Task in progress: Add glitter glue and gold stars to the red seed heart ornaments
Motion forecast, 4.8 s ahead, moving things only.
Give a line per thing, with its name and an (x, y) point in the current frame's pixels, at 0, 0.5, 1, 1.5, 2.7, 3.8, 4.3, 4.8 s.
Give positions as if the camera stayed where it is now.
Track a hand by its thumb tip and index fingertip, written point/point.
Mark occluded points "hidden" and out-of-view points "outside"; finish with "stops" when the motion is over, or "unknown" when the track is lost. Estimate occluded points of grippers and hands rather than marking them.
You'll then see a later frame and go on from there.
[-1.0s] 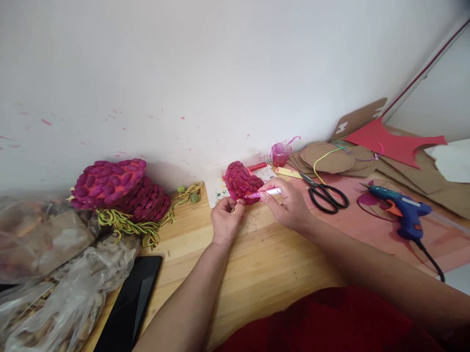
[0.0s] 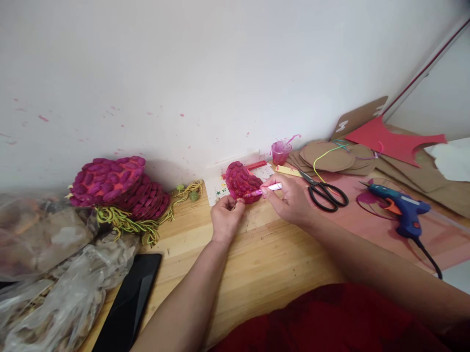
white and pink glue brush pen: (265, 190) (266, 189) (265, 189) (266, 188) (300, 139) (282, 143) (294, 135) (267, 183)
right hand: (263, 189)/(263, 191) (264, 188)/(264, 191) (265, 187)/(265, 190) (265, 186)/(266, 189) (294, 138)/(297, 140) (277, 145)/(279, 148) (294, 125)/(295, 131) (263, 180)/(266, 182)

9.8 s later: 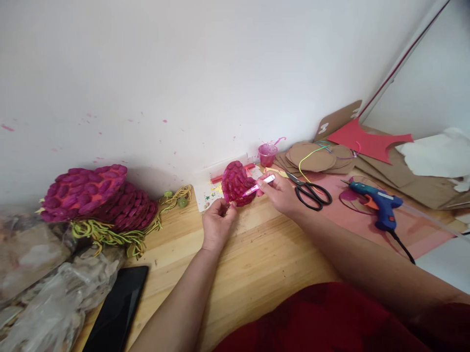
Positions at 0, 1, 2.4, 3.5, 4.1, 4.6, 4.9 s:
white and pink glue brush pen: (258, 185) (257, 185) (253, 193) stops
right hand: (255, 180)/(260, 184) (254, 182)/(258, 184) (252, 192)/(253, 193) stops

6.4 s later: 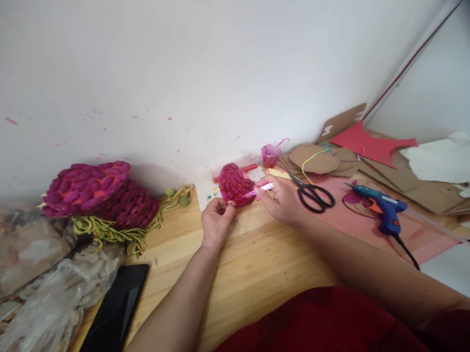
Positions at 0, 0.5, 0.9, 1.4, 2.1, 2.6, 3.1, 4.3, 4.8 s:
white and pink glue brush pen: (258, 191) (258, 191) (256, 192) (293, 144) (273, 143) (278, 138) (253, 186) (250, 196) (246, 199)
left hand: (235, 202)/(228, 207) (236, 201)/(229, 207) (235, 202)/(229, 208) (235, 202)/(230, 208) (232, 201)/(232, 206) (237, 200)/(234, 208) (239, 201)/(237, 208) (237, 203)/(239, 204) (238, 203)/(239, 202)
right hand: (257, 188)/(258, 191) (256, 189)/(258, 192) (255, 190)/(257, 194) (287, 142)/(290, 144) (271, 143)/(271, 144) (276, 131)/(279, 138) (252, 182)/(255, 184) (248, 195)/(248, 196) (246, 200)/(245, 201)

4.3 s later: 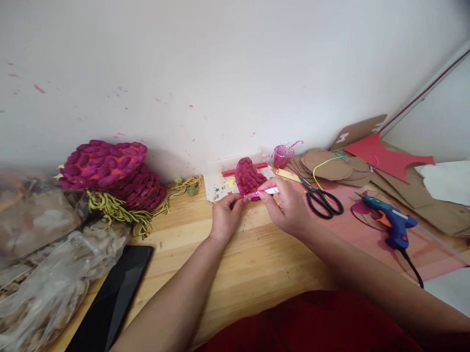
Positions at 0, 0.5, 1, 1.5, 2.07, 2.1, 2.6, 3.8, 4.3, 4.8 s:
white and pink glue brush pen: (262, 193) (258, 195) (260, 194) (265, 189) (267, 187) (268, 187) stops
right hand: (260, 192)/(260, 192) (258, 196)/(257, 197) (259, 195)/(258, 197) (265, 187)/(266, 188) (268, 179)/(272, 183) stops

